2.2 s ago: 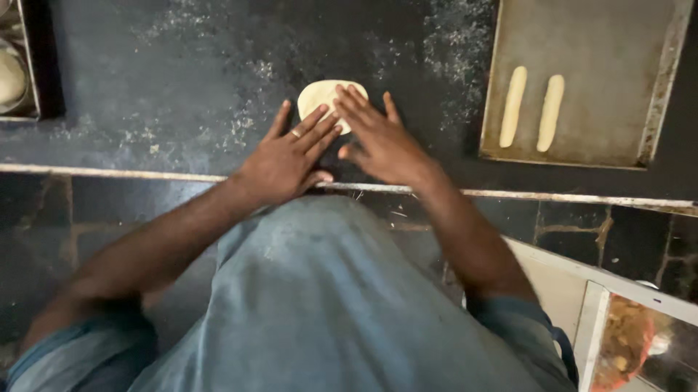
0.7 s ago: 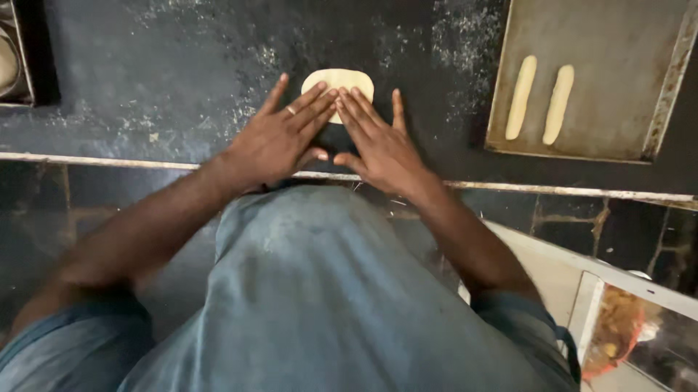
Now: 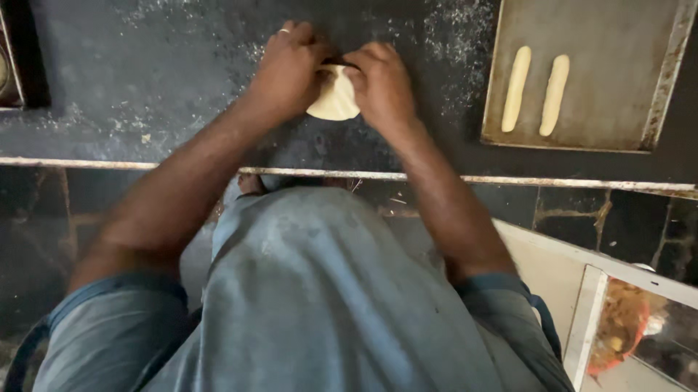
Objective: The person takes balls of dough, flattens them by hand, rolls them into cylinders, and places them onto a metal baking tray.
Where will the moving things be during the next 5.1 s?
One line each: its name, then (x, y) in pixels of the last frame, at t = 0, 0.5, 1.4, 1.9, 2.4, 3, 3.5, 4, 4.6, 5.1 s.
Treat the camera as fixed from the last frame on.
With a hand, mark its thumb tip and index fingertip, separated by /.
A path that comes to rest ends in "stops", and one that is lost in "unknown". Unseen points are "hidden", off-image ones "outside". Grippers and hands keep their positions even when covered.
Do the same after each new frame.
pale dough piece: (334, 93) (334, 99) (335, 96) (338, 105) (333, 106) (335, 104) (336, 103) (338, 112) stops
left hand: (325, 69)/(331, 54) (318, 108)/(328, 84) (326, 120)/(332, 85) (326, 117)/(331, 91) (335, 132)/(332, 94) (336, 152)/(330, 108) (332, 158)/(330, 115) (332, 159)/(333, 117) (330, 165)/(334, 126) (339, 141)/(338, 99)
right hand: (349, 69)/(348, 57) (356, 112)/(340, 86) (356, 118)/(341, 92) (354, 106)/(342, 91) (366, 109)/(350, 94) (351, 133)/(339, 111) (347, 145)/(339, 113) (350, 146)/(341, 118) (347, 153)/(343, 124) (342, 133)/(347, 95)

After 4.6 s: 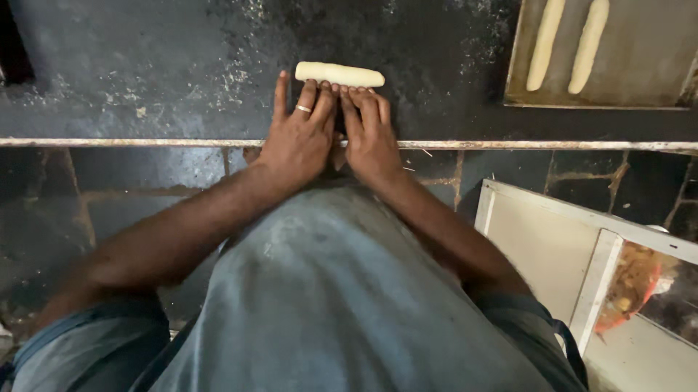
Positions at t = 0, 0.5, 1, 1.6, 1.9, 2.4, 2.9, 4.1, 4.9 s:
pale dough piece: (340, 75) (341, 74) (344, 58) (347, 40) (349, 31) (354, 20) (356, 22) (357, 56) outside
left hand: (332, 134)/(334, 91) (341, 108)/(338, 59) (364, 0)/outside (364, 46)/outside (364, 28)/outside (375, 47)/outside (378, 61)/outside (364, 111)/(348, 40) (383, 28)/outside
right hand: (350, 121)/(345, 88) (344, 99)/(348, 54) (344, 2)/outside (344, 37)/outside (350, 20)/outside (355, 29)/outside (351, 33)/outside (342, 94)/(358, 43) outside

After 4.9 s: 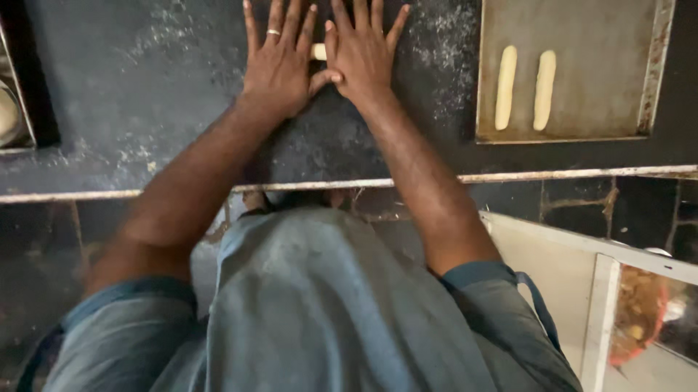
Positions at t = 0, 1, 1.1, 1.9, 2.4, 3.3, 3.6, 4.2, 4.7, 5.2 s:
pale dough piece: (320, 51) (319, 116) (321, 100) (321, 71) (325, 49) (322, 83) (327, 111) (327, 112) (333, 121) (341, 125)
left hand: (348, 81)/(312, 8) (319, 177)/(295, 112) (332, 147)/(306, 83) (336, 97)/(314, 37) (345, 64)/(320, 12) (337, 112)/(310, 51) (336, 157)/(316, 95) (329, 180)/(315, 110) (297, 140)/(299, 104) (306, 140)/(307, 116)
right hand: (326, 35)/outside (331, 156)/(340, 113) (313, 127)/(323, 83) (321, 76)/(325, 36) unknown

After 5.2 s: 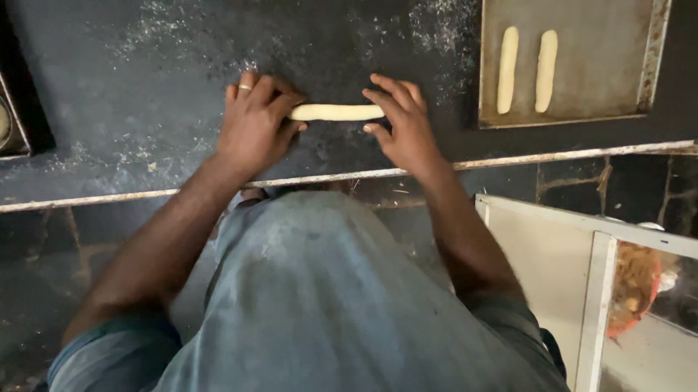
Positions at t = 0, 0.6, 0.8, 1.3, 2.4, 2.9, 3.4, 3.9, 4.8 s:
pale dough piece: (337, 112) (370, 139) (445, 118) (544, 46) (531, 37) (532, 39) (530, 43) (531, 45) (550, 37)
left hand: (303, 129)/(303, 104) (349, 120)/(354, 98) (425, 95)/(427, 80) (543, 14)/(535, 11) (520, 8)/(536, 0) (513, 8)/(527, 6) (514, 19)/(535, 16) (523, 16)/(532, 19) (220, 63)/(215, 46)
right hand: (365, 131)/(366, 98) (394, 151)/(401, 128) (461, 142)/(476, 123) (546, 79)/(574, 64) (533, 76)/(548, 66) (533, 83)/(551, 67) (527, 70)/(551, 44) (533, 71)/(559, 41) (418, 88)/(417, 79)

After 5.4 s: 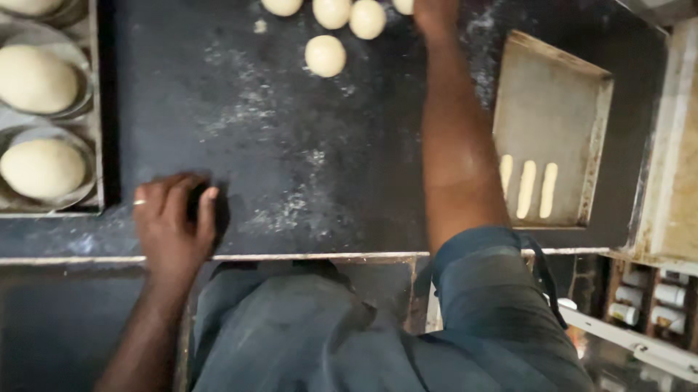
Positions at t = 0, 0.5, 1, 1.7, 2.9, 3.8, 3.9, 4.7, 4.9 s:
pale dough piece: hidden (471, 72) (440, 142) (395, 193) (393, 195) (393, 195) (393, 195) (395, 226) (393, 219)
left hand: (211, 188)/(200, 177) (243, 190)/(233, 181) (251, 201)/(241, 191) (256, 195)/(243, 193) (259, 206)/(246, 205) (256, 210)/(246, 209) (256, 213)/(245, 211) (387, 206)/(387, 193) (387, 222)/(391, 211)

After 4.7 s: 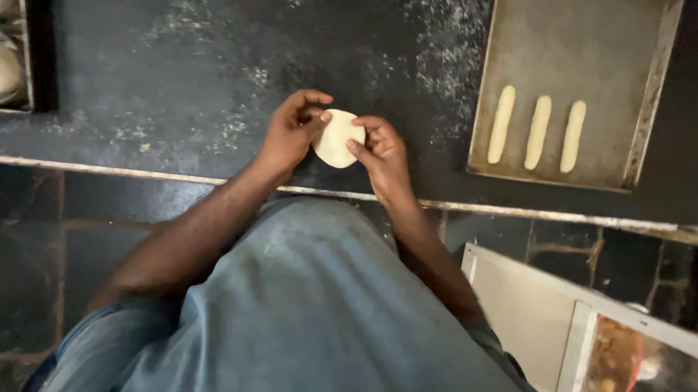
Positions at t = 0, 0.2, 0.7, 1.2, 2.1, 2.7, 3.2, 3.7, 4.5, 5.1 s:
pale dough piece: (339, 138) (335, 129) (321, 135) (333, 90) (334, 96) (329, 100) stops
left hand: (330, 116)/(331, 102) (330, 134)/(333, 120) (303, 137)/(306, 126) (303, 93)/(311, 73) (343, 137)/(339, 77) (326, 163)/(329, 104) (331, 155)/(328, 102) (325, 143)/(325, 87) (323, 149)/(324, 107) (319, 91)/(320, 82)
right hand: (350, 137)/(356, 116) (346, 133)/(348, 116) (345, 144)/(347, 127) (358, 92)/(361, 74) (339, 129)/(341, 83) (319, 157)/(340, 97) (316, 159)/(338, 100) (317, 139)/(338, 82) (323, 146)/(337, 107) (343, 98)/(334, 85)

